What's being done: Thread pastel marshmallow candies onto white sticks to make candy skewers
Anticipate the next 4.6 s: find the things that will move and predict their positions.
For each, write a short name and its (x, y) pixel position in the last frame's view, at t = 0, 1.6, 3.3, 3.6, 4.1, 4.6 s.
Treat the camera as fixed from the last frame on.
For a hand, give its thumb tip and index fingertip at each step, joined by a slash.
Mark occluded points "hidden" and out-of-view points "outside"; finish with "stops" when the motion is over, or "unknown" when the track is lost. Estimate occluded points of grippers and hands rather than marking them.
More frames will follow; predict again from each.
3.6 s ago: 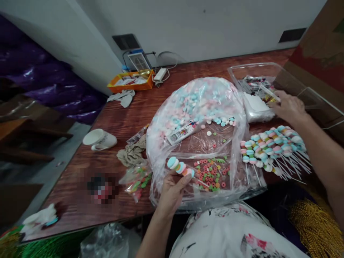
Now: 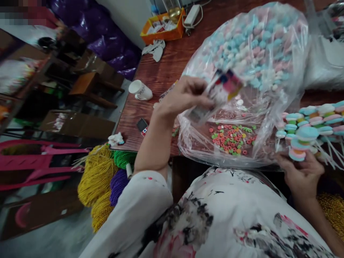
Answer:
pastel marshmallow skewer: (301, 145) (262, 118) (281, 136) stops
large clear bag of marshmallows: (245, 79) (249, 75) (239, 72) stops
stack of printed candy wrappers: (215, 96) (229, 69) (236, 127) stops
left hand: (214, 105)/(212, 101) (229, 72)/(226, 71) (169, 107)/(164, 105) (170, 106)/(168, 105) (169, 107)/(164, 104) (170, 106)/(165, 102)
right hand: (277, 155)/(282, 150) (254, 129)/(256, 124) (270, 150)/(279, 143) (270, 149)/(281, 140) stops

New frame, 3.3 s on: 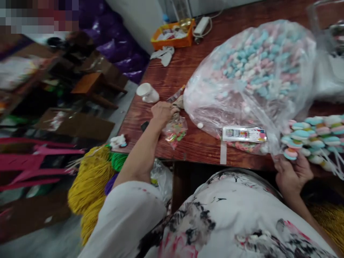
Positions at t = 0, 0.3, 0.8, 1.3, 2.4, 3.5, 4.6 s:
pastel marshmallow skewer: (293, 145) (294, 147) (293, 144) (295, 145) (269, 122) (272, 128) outside
stack of printed candy wrappers: (244, 134) (244, 134) (244, 134) (244, 134) (251, 135) (254, 134) hidden
left hand: (178, 110)/(173, 108) (178, 109)/(176, 108) (178, 110)/(172, 106) (179, 109)/(174, 105) (249, 142)/(257, 124) (250, 143)/(255, 129) unknown
right hand: (282, 158)/(291, 152) (282, 157)/(293, 148) (282, 158)/(292, 148) (283, 158)/(292, 148) (262, 137)/(275, 117) (260, 141)/(268, 128) (308, 145)/(331, 135)

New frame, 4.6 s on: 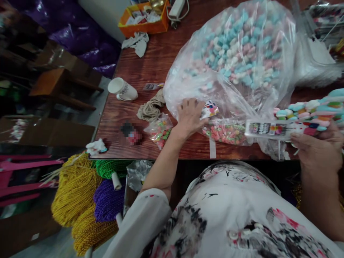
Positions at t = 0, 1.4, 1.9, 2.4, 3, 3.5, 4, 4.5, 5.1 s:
pastel marshmallow skewer: (329, 115) (262, 118) (286, 132) (279, 128) (270, 124) (267, 134) (286, 128) (269, 130) (272, 130)
thin stack of printed candy wrappers: (282, 129) (235, 126) stops
right hand: (288, 132)/(308, 121) (253, 130)/(270, 112) (276, 143)/(282, 132) unknown

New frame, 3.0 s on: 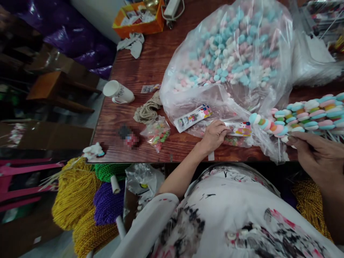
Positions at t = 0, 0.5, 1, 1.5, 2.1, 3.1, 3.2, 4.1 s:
pastel marshmallow skewer: (268, 125) (265, 136) (283, 129) (266, 132) (269, 132) (260, 127) (259, 125) (261, 128)
right hand: (292, 140)/(286, 135) (293, 146)/(288, 142) (318, 142)/(310, 137) (300, 131)/(292, 130) (308, 130)/(297, 130) (288, 123)/(281, 127) (287, 121)/(281, 127) (287, 124)/(284, 124)

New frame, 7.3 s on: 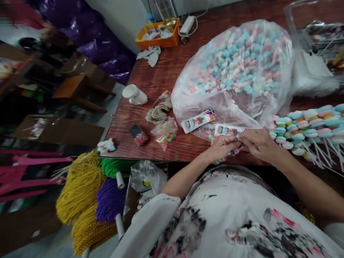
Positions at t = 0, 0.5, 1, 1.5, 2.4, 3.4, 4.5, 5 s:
pastel marshmallow skewer: (232, 149) (241, 141) (242, 150) (248, 150) (248, 140) hidden (248, 130) (241, 130)
large clear bag of marshmallows: (234, 79) (234, 79) (234, 79) (234, 79) (234, 79) (222, 89) (226, 77) (226, 77)
single printed candy wrapper: (232, 149) (242, 140) (243, 148) (248, 149) (249, 138) hidden (250, 129) (241, 129)
bunch of gold twist ties: (332, 64) (332, 64) (332, 64) (332, 64) (332, 64) (332, 64) (342, 52) (281, 91)
left hand: (244, 143)/(242, 149) (248, 138)/(252, 130) (251, 150)/(250, 153) (258, 146)/(255, 147) (257, 134)/(257, 134) unknown
right hand: (246, 137)/(243, 141) (243, 144)/(242, 145) (251, 147)/(243, 150) (272, 151)/(266, 142) (269, 141)/(264, 137) (288, 135)/(277, 135) (343, 27)/(341, 38) (343, 35)/(338, 50)

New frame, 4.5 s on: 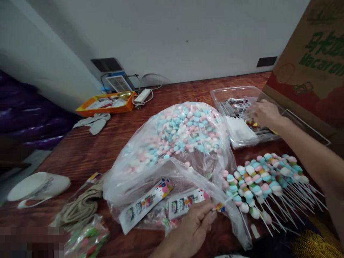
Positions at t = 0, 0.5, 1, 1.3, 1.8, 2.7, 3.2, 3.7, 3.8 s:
pastel marshmallow skewer: (207, 215) (194, 229) (183, 232) (176, 244) (185, 254) outside outside (201, 245) (202, 244)
single printed candy wrapper: (210, 213) (195, 225) (183, 231) (176, 243) (185, 252) outside outside (200, 242) (201, 241)
bunch of gold twist ties: (254, 123) (229, 153) (197, 191) (191, 198) (200, 202) (205, 216) (208, 209) (214, 205) (213, 203)
left hand: (215, 210)/(215, 225) (197, 211)/(204, 218) (179, 208)/(180, 208) (171, 222)/(172, 221) (179, 226)/(182, 228) (186, 230)/(185, 240) (187, 242)/(192, 237) (197, 216)/(198, 218) (196, 215)/(198, 216)
right hand: (245, 113)/(248, 117) (245, 121)/(249, 127) (202, 233)/(192, 240) (199, 236)/(191, 237) (195, 232)/(193, 229) (197, 257)/(196, 256) (198, 244)/(199, 243) (210, 233)/(207, 231) (207, 234)/(205, 229)

